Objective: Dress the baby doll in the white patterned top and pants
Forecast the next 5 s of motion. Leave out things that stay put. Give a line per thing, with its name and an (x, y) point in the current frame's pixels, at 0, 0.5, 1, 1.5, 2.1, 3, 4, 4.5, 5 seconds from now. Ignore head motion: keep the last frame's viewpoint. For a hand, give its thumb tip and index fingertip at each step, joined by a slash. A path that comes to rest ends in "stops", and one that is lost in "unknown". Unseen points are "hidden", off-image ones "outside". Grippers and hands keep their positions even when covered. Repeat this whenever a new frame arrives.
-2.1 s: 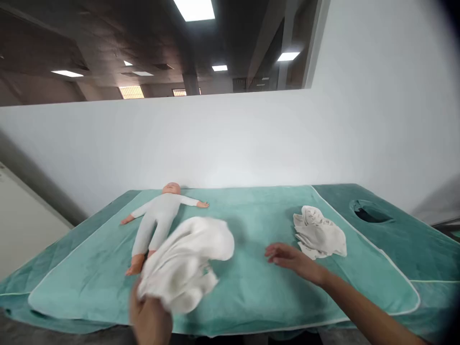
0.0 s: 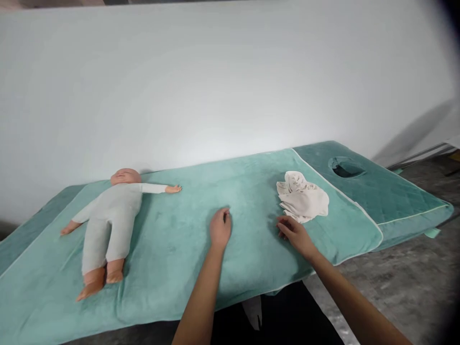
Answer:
white patterned baby top: (300, 196) (300, 196) (300, 196) (292, 195) (238, 220) (229, 232) (237, 234) (221, 205) (231, 194)

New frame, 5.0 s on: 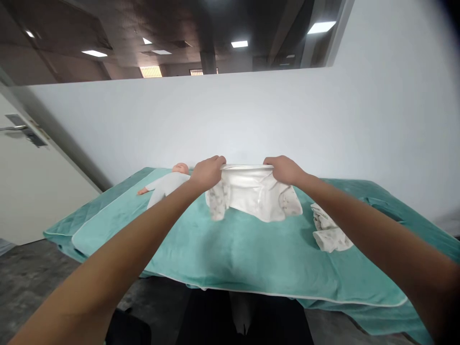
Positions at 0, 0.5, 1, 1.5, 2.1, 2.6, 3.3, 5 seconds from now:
white patterned baby top: (250, 192) (246, 198) (245, 210) (240, 202) stops
left hand: (214, 171)/(224, 167) (207, 178)/(212, 174) (217, 188)/(213, 189) (220, 189)/(218, 185) (254, 211)/(255, 210) (258, 216)/(257, 217) (261, 221)/(260, 213) (268, 212)/(271, 210)
right hand: (277, 173)/(265, 171) (282, 182)/(275, 180) (276, 196)/(272, 197) (263, 192)/(264, 189) (278, 200)/(280, 203) (284, 190)/(286, 191) (284, 195)/(290, 195) (281, 199)/(282, 193)

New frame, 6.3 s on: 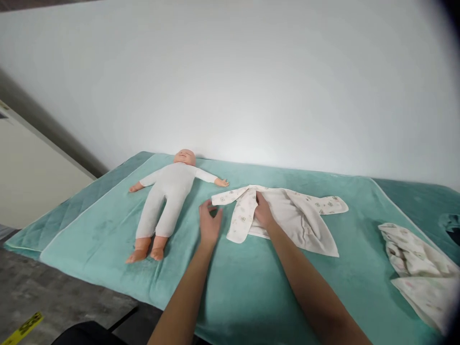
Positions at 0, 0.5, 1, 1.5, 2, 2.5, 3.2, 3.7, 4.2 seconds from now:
left hand: (221, 206)/(212, 199) (209, 184)/(204, 183) (215, 194)/(209, 188) (207, 198)/(202, 190) (215, 192)/(209, 187) (213, 198)/(216, 190) (221, 211)/(226, 201) (239, 231)/(247, 226) (246, 240)/(246, 239)
right hand: (250, 201)/(248, 192) (248, 196)/(247, 183) (253, 193)/(247, 191) (257, 190)/(253, 186) (259, 189)/(251, 188) (251, 195)/(248, 188) (264, 213)/(262, 202) (309, 249)/(298, 243) (308, 253)/(300, 249)

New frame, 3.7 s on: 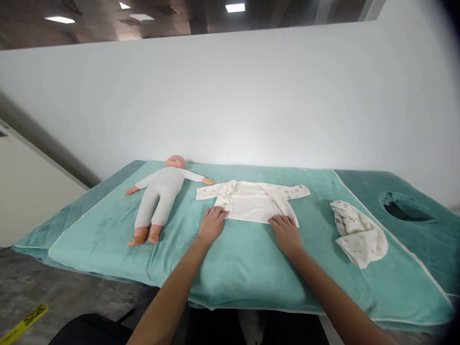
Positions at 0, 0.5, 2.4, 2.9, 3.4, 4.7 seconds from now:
white patterned baby top: (254, 202) (252, 206) (241, 206) stops
baby doll: (163, 186) (163, 186) (163, 186) (165, 190) (182, 187) (255, 208)
left hand: (222, 218)/(229, 214) (227, 224)/(227, 223) unknown
right hand: (276, 226)/(269, 223) (273, 227)/(268, 225) (238, 186)/(238, 188) (179, 171)/(180, 176) unknown

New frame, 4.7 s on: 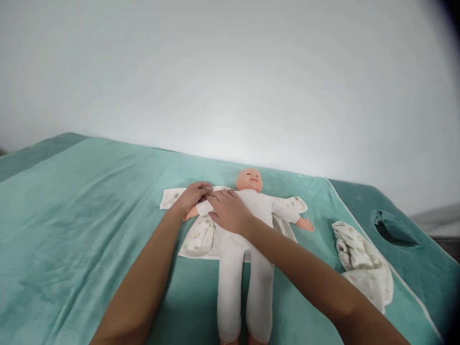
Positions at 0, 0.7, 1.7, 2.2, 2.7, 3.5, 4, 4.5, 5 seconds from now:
white patterned baby top: (223, 230) (223, 227) (213, 220) (211, 222) (199, 220) (206, 215) (220, 219) stops
baby doll: (248, 228) (252, 224) (247, 225) (246, 227) (233, 221) (225, 217) (234, 222) stops
left hand: (216, 189)/(216, 187) (220, 202)/(216, 198) (213, 189)/(212, 191) (222, 191)/(222, 199) (216, 186)/(222, 186) (220, 200)/(219, 195) (219, 191)/(219, 191) (218, 190)/(215, 182) (202, 214)/(207, 201)
right hand: (210, 211)/(207, 201) (231, 194)/(226, 183) (225, 200)/(220, 194) (276, 216)/(275, 222) (247, 214)/(250, 208) (247, 208)/(243, 199) (251, 210)/(246, 202) stops

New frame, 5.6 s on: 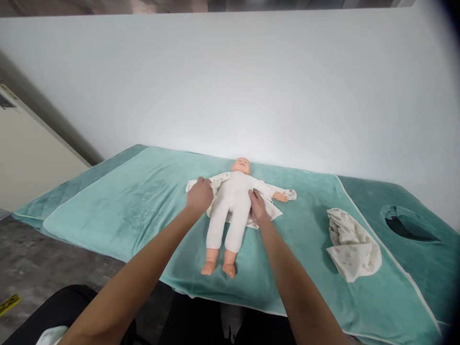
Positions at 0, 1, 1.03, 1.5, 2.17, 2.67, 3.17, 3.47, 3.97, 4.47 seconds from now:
white patterned baby top: (221, 195) (246, 199) (246, 199) (252, 204) (257, 200) (262, 198) (250, 192) (243, 193) (237, 194) (238, 193)
baby doll: (234, 196) (239, 191) (238, 190) (234, 188) (232, 186) (236, 193) stops
left hand: (208, 186)/(212, 184) (248, 191)/(249, 190) (250, 188)/(253, 187) (257, 183)/(262, 179) (251, 178)/(256, 178) (264, 191)/(267, 180) unknown
right hand: (250, 191)/(249, 189) (247, 193)/(247, 185) (247, 193)/(247, 185) (270, 194)/(267, 191) (296, 187)/(292, 189) (281, 187)/(281, 190) (247, 205)/(243, 192) (245, 212)/(236, 194) (253, 200)/(248, 195) (257, 198)/(256, 189)

